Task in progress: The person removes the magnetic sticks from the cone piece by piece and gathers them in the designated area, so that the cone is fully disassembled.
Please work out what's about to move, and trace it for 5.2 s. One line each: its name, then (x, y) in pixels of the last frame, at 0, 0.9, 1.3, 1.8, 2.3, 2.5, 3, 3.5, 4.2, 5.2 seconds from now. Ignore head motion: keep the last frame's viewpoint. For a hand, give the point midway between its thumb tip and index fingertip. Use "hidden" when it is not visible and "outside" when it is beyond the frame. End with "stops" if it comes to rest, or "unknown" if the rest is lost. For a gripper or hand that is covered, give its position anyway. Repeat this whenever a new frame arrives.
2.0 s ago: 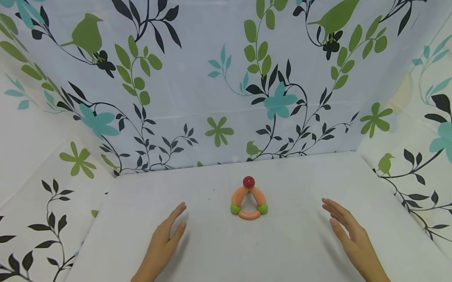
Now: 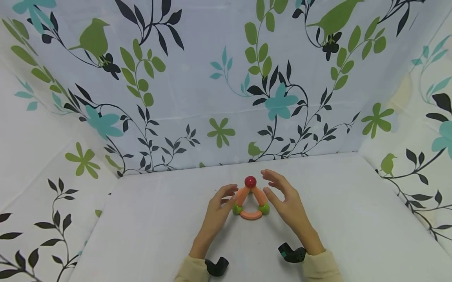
red magnetic ball: (250, 183) (250, 183) (250, 187) (250, 187) (250, 188) (250, 188) (251, 189) (253, 187) (260, 183) (297, 179)
left hand: (233, 190) (242, 195) (244, 198) (245, 198) (245, 197) (245, 197) (245, 197) (245, 196) (245, 197) (239, 203)
right hand: (260, 180) (246, 184) (242, 188) (242, 188) (243, 189) (244, 190) (244, 190) (246, 189) (251, 184) (290, 179)

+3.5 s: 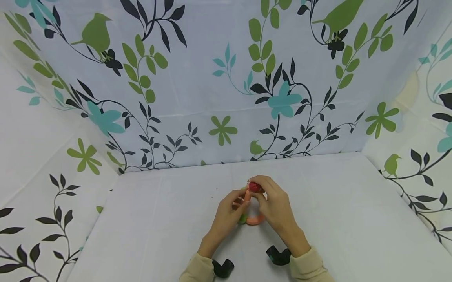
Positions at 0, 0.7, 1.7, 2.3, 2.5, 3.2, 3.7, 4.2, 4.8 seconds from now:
red magnetic ball: (255, 186) (262, 182) (299, 179) (302, 181) (301, 182) (297, 184) stops
left hand: (246, 195) (246, 196) (241, 202) (237, 210) stops
right hand: (248, 188) (253, 183) (292, 179) (298, 181) (297, 181) (293, 184) (293, 184) (293, 182) (291, 177)

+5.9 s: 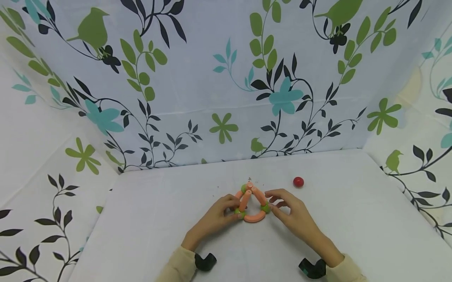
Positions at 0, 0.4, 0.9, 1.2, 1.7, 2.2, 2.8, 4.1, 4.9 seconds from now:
peach magnetic stick: (244, 201) (246, 205) (249, 208) (250, 208) (252, 211) (252, 215) (254, 215) (294, 186) (327, 171)
peach magnetic stick: (259, 197) (259, 196) (260, 195) (260, 195) (260, 195) (260, 195) (260, 195) (251, 200) (246, 201)
peach ring with green balls: (252, 206) (252, 206) (252, 206) (251, 206) (251, 206) (251, 206) (251, 206) (244, 209) (240, 210)
left hand: (239, 213) (240, 213) (241, 213) (241, 213) (242, 214) (242, 215) (242, 214) (233, 215) (229, 215)
right hand: (263, 200) (261, 206) (259, 206) (256, 209) (253, 211) (251, 217) (253, 216) (296, 185) (330, 174)

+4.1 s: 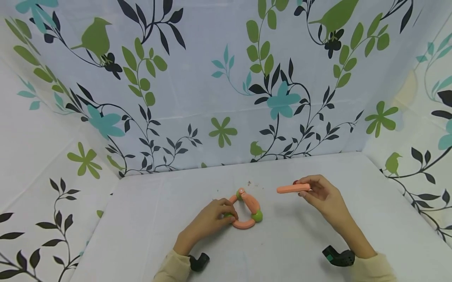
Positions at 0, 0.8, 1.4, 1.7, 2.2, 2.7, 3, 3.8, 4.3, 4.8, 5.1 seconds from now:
peach magnetic stick: (293, 188) (326, 173) (331, 175) (331, 180) (328, 184) (327, 185) (325, 186) (320, 186) stops
peach magnetic stick: (250, 203) (246, 204) (245, 204) (245, 204) (245, 204) (245, 204) (245, 204) (238, 207) stops
left hand: (233, 218) (229, 219) (229, 218) (229, 218) (229, 219) (229, 218) (228, 218) (222, 210) (227, 210) (233, 215) (234, 222)
right hand: (295, 188) (328, 176) (331, 180) (333, 182) (330, 185) (331, 188) (328, 190) (324, 189) stops

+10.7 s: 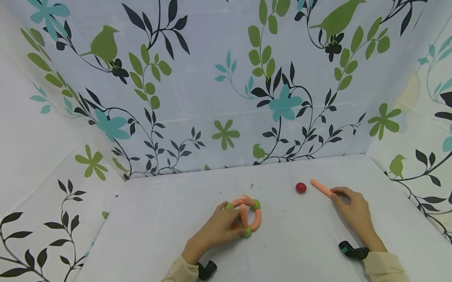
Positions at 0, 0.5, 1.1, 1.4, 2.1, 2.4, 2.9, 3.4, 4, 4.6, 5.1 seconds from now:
peach magnetic stick: (244, 217) (244, 217) (244, 217) (244, 218) (244, 217) (244, 218) (249, 220) (250, 221) (254, 221) (273, 204) (288, 200)
right hand: (327, 192) (326, 193) (319, 192) (310, 192) (271, 205) (255, 211) (246, 218) (245, 222) (249, 222) (269, 205) (287, 202)

